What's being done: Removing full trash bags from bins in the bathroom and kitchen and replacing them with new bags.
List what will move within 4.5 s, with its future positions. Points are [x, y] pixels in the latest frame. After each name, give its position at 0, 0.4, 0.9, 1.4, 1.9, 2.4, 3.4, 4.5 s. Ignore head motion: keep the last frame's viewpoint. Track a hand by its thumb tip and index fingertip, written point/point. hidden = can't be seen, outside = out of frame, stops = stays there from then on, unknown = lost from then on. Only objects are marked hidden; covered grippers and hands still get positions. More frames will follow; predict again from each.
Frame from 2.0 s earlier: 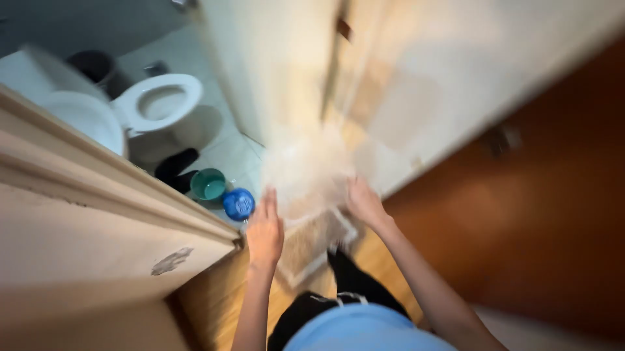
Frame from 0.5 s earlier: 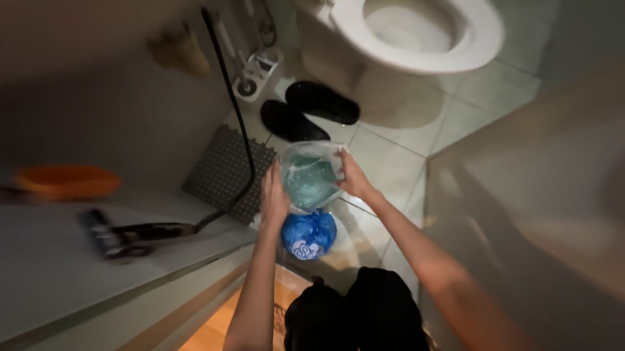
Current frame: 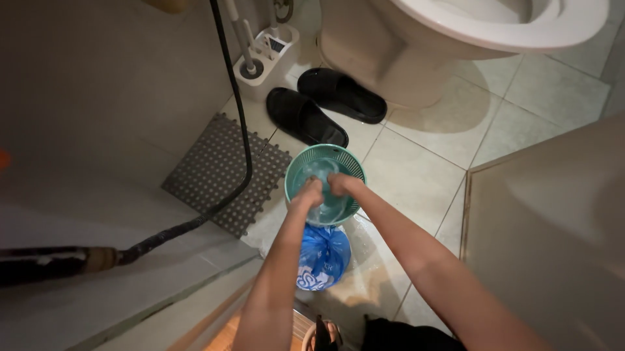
empty clear plastic bag: [323, 187] [322, 187] [324, 193] [322, 181] [321, 176] [323, 179] [325, 187] [268, 195]
green plastic waste bin: [325, 182] [325, 182] [325, 182] [325, 182] [325, 182] [325, 182] [325, 187] [268, 194]
left hand: [317, 196]/[313, 177] [287, 194]/[297, 173] [293, 215]/[284, 192] [281, 163]/[285, 154] [290, 148]/[289, 149] [305, 148]/[303, 145] [282, 191]/[281, 188] [274, 214]/[252, 200]
right hand: [337, 194]/[334, 188] [367, 184]/[354, 169] [360, 200]/[364, 172] [356, 155]/[358, 148] [347, 145]/[351, 140] [338, 148]/[339, 140] [365, 171]/[361, 168] [307, 162]/[309, 148]

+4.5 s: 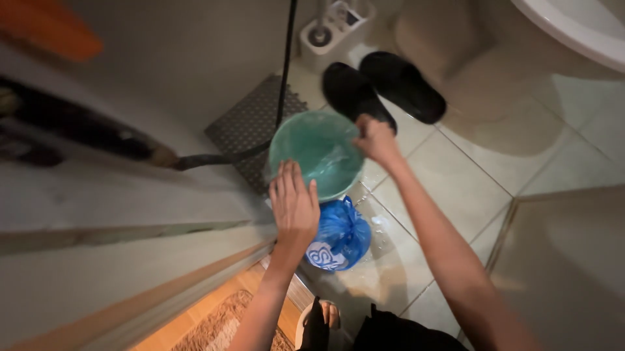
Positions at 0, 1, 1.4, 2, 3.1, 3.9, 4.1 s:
empty clear plastic bag: [316, 156] [240, 120] stops
green plastic waste bin: [316, 156] [239, 120] stops
tied blue trash bag: [339, 236] [339, 236] [339, 236] [336, 234] [330, 240] [334, 192] [337, 189]
left hand: [312, 181]/[293, 161] [292, 163]/[273, 139] [291, 163]/[273, 138] [338, 248]/[329, 231] [347, 217]/[341, 205] [305, 197]/[302, 186] [313, 208]/[308, 195]
right hand: [353, 141]/[359, 127] [278, 122]/[283, 115] [277, 132]/[283, 125] [369, 210]/[349, 192] [341, 223]/[347, 208] [336, 175]/[340, 162] [346, 171]/[345, 156]

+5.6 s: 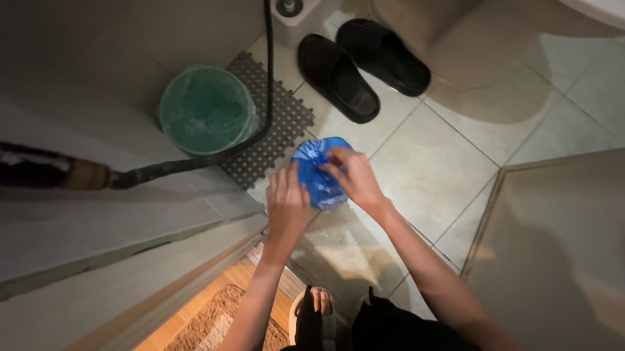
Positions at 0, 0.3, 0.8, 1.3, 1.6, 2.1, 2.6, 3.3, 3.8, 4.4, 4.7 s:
tied blue trash bag: [323, 173] [327, 162] [506, 168] hidden hidden outside [322, 245] [317, 228] [311, 270] [311, 270] hidden
left hand: [303, 184]/[295, 159] [320, 175]/[320, 148] [376, 325]/[374, 214] unknown
right hand: [324, 165]/[325, 157] [338, 168]/[340, 157] [497, 183]/[506, 163] unknown

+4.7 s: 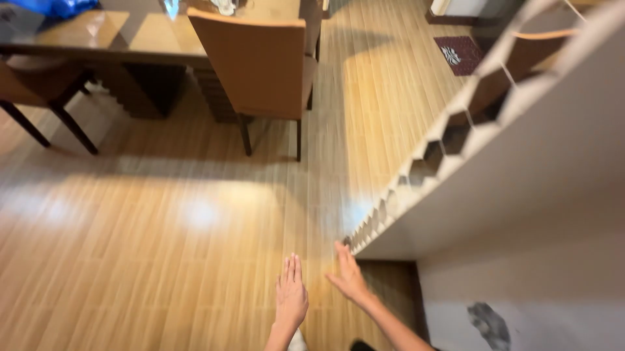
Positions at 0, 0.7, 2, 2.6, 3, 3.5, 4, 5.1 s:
left hand: [297, 289]/[295, 257] [336, 107]/[338, 83] outside outside outside outside outside outside
right hand: [326, 275]/[337, 243] [344, 115]/[361, 94] outside outside outside outside outside outside

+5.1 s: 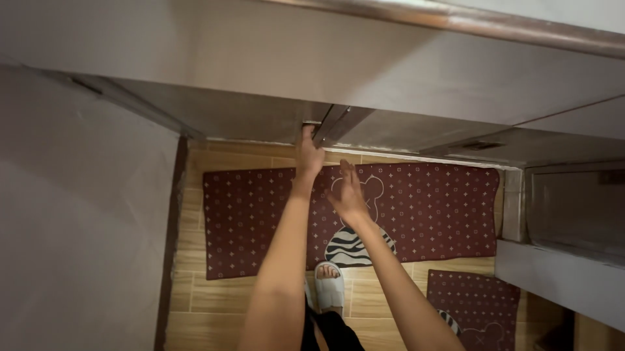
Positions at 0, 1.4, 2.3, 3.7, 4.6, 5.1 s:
gray metal cabinet door: [229, 115] [173, 265] stops
pink plastic waste bin: hidden [275, 122] [287, 189] [288, 268] stops
clear bag filled with wrappers: hidden [274, 80] [282, 122] [292, 189] [288, 199] [288, 203]
left hand: [318, 148]/[312, 126] [273, 125]/[267, 112] [262, 158]/[255, 146] [256, 204]/[250, 200] [252, 214]/[249, 217] [264, 204]/[261, 202]
right hand: [326, 193]/[345, 159] [287, 95]/[290, 93] [297, 130]/[298, 131] [344, 172]/[345, 169] [336, 184]/[338, 178] [306, 213]/[300, 171]

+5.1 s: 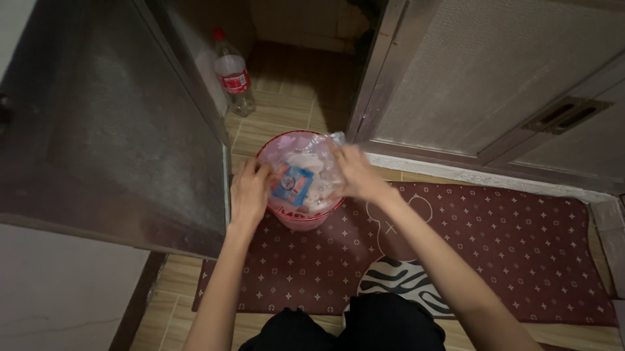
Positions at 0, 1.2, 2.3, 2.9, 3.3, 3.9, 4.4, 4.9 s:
clear bag filled with wrappers: [303, 179] [291, 178] [293, 176] [288, 161] [292, 169] [290, 176] [301, 180] [300, 178]
left hand: [272, 175]/[269, 172] [285, 128]/[279, 129] [269, 185]/[281, 177] [265, 167]/[276, 162] [266, 183]/[283, 164] [282, 140]/[284, 124] [267, 151]/[261, 155] [285, 138]/[292, 141]
right hand: [325, 200]/[321, 139] [315, 190]/[293, 168] [331, 165]/[327, 147] [328, 129]/[326, 103] [303, 170]/[311, 122] [311, 181]/[310, 174] [353, 153]/[346, 142] [308, 199]/[301, 188]

